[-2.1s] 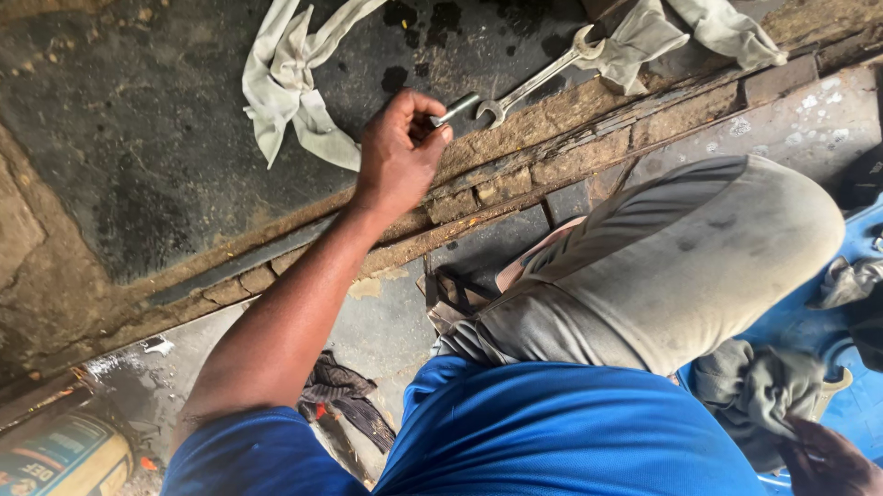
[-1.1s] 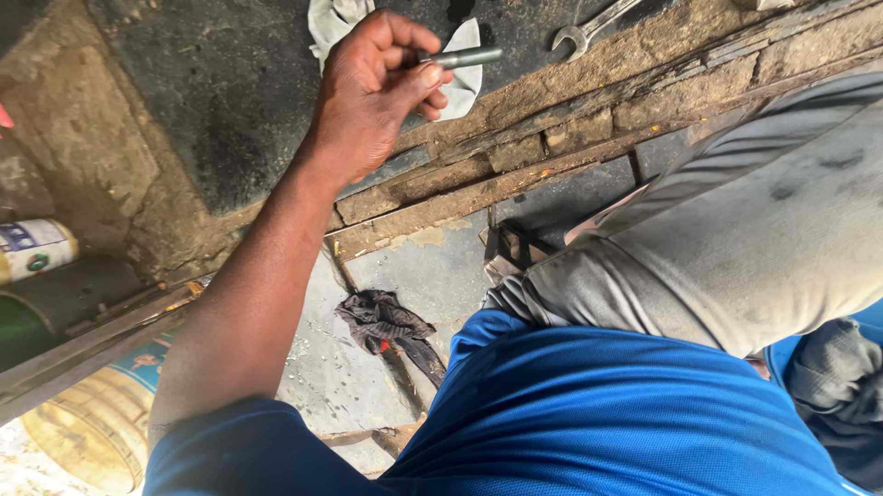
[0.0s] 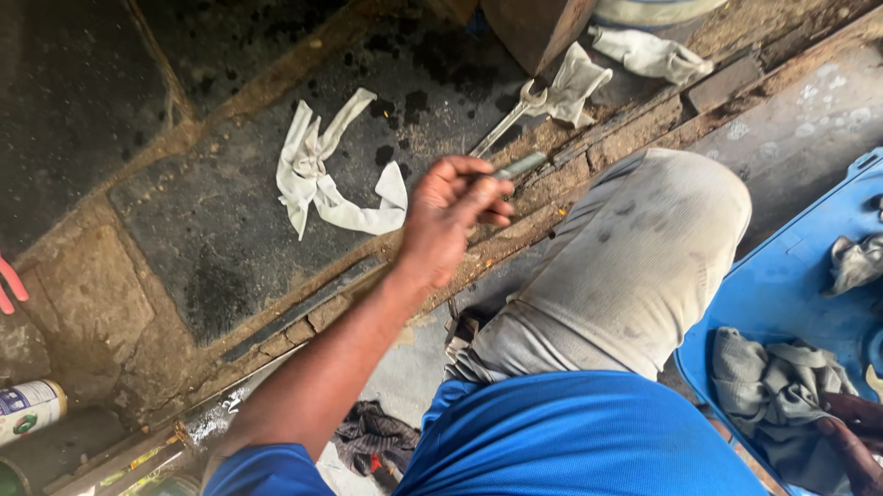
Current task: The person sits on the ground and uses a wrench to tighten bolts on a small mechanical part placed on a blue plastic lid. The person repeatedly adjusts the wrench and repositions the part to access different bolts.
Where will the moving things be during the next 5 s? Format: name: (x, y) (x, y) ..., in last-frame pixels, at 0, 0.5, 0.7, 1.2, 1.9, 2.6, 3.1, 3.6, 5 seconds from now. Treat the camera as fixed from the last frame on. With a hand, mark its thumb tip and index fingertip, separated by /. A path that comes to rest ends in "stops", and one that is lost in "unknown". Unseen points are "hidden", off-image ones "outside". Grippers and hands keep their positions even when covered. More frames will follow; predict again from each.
steel hex bolt: (516, 168) (876, 332) outside outside hidden hidden hidden outside outside
left hand: (493, 184)/(490, 170) outside/(874, 306) outside outside outside outside outside outside outside
right hand: (818, 411)/(824, 403) (882, 438)/(882, 428) outside outside outside outside outside outside outside

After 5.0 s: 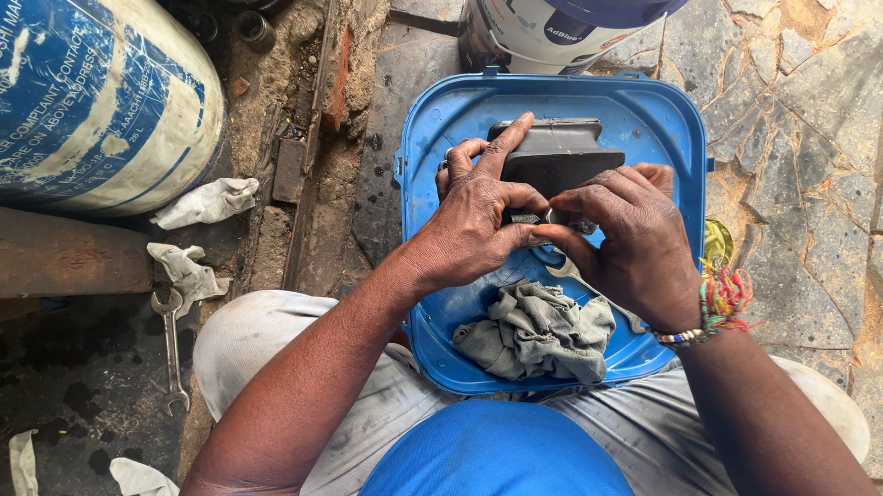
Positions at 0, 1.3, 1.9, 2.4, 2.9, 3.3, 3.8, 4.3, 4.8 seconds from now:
open-ended steel wrench: (599, 293) (599, 293) (599, 293) (599, 293) (599, 293) (599, 293) (599, 293) (590, 302) (631, 262)
left hand: (540, 242)/(545, 218) (535, 245)/(539, 222) (533, 243)/(539, 220) (532, 243)/(538, 219) (532, 242)/(537, 220) (533, 242)/(537, 223) (516, 217)/(529, 214) (531, 179)/(533, 136) (544, 183)/(528, 113)
right hand: (535, 238)/(557, 211) (532, 245)/(565, 221) (530, 250)/(550, 211) (533, 254)/(552, 217) (537, 249)/(543, 213) (535, 250)/(553, 214) (566, 295)/(593, 275) (562, 310)/(571, 292) (628, 267)/(626, 255)

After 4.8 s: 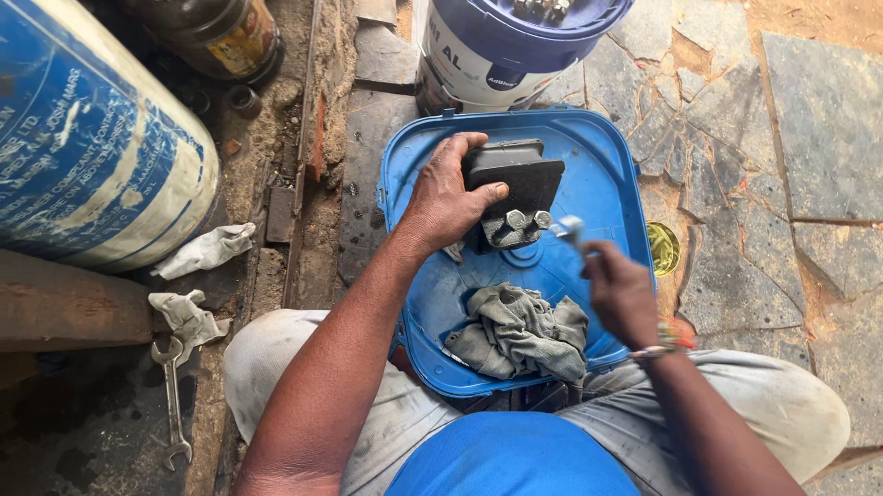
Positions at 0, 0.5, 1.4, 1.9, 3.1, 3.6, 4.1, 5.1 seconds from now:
open-ended steel wrench: (590, 259) (584, 288) (517, 311) (580, 267) (589, 240) (575, 265) (582, 284) (554, 308)
left hand: (505, 193)/(483, 140) (520, 187)/(489, 130) stops
right hand: (589, 262)/(586, 253) (566, 256)/(558, 284) (521, 271)/(503, 288) (545, 240)/(551, 277) (543, 222)/(571, 252) (532, 239)/(536, 269) (556, 243)/(550, 279) (543, 264)/(526, 286)

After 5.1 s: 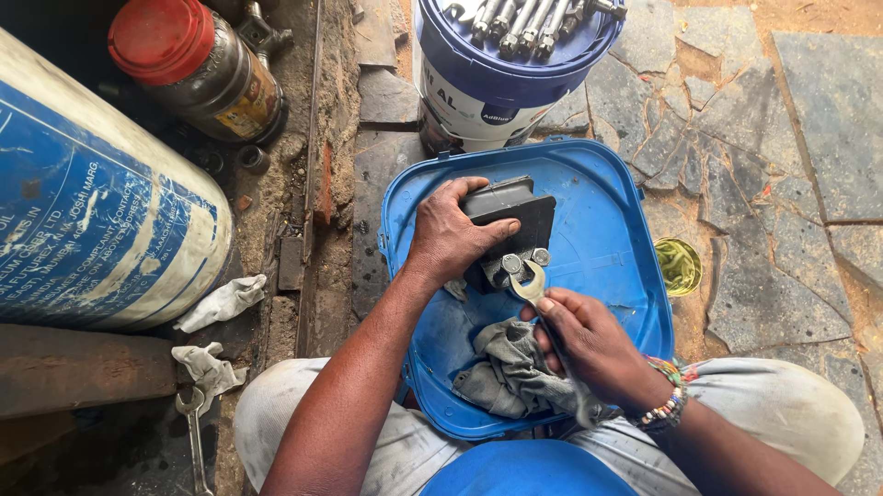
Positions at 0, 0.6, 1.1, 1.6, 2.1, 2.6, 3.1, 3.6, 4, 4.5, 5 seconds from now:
open-ended steel wrench: (557, 344) (586, 274) (555, 338) (574, 333) (585, 278) (535, 345) (595, 287) (577, 309) (547, 351) (584, 285) (537, 347)
right hand: (542, 299)/(527, 322) (543, 255)/(560, 272) (534, 294)/(524, 315) (547, 288)/(538, 318) (540, 260)/(559, 287) (526, 303)/(510, 317) (549, 268)/(565, 296) (531, 286)/(529, 308) (540, 307)/(523, 326) (542, 267)/(551, 292) (528, 303)/(510, 317)

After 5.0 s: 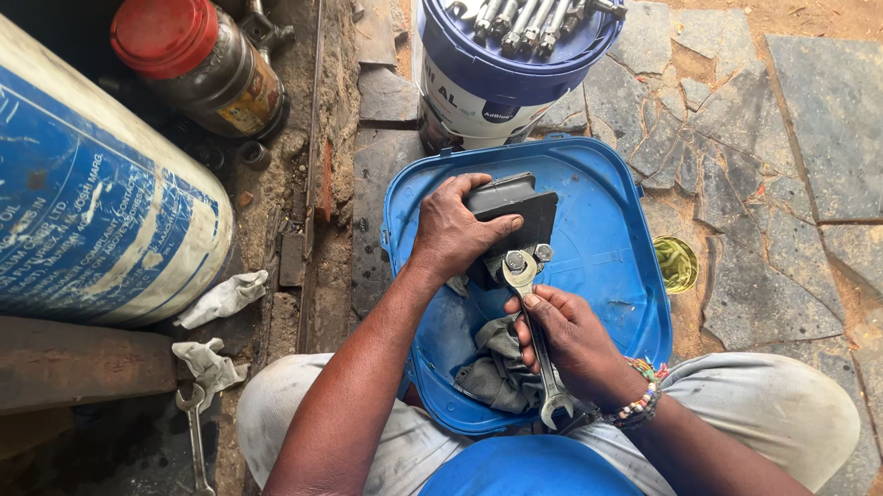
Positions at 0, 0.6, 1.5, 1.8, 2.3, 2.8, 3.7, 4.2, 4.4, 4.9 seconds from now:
open-ended steel wrench: (539, 342) (598, 268) (584, 316) (591, 282) (534, 341) (597, 282) (584, 320) (581, 306) (521, 344) (579, 316)
right hand: (530, 299)/(512, 313) (553, 256)/(571, 287) (552, 279)/(543, 310) (551, 263)/(556, 286) (528, 302)/(510, 312) (550, 263)/(565, 296) (553, 282)/(548, 314) (536, 280)/(537, 305) (521, 309)/(506, 314) (549, 283)/(545, 314)

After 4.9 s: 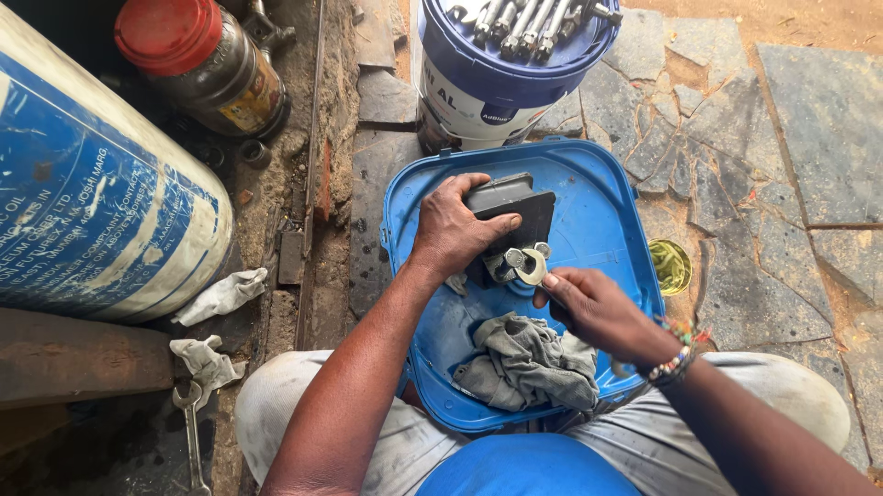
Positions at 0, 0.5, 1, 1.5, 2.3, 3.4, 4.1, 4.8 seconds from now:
open-ended steel wrench: (574, 314) (512, 343) (574, 317) (548, 326) (573, 309) (565, 314) (571, 317) (504, 344)
right hand: (545, 282)/(540, 313) (513, 307)/(497, 313) (544, 281)/(538, 313) (526, 283)/(516, 309) (536, 275)/(530, 304) (530, 277)/(527, 307) (541, 282)/(533, 311) (511, 303)/(495, 313)

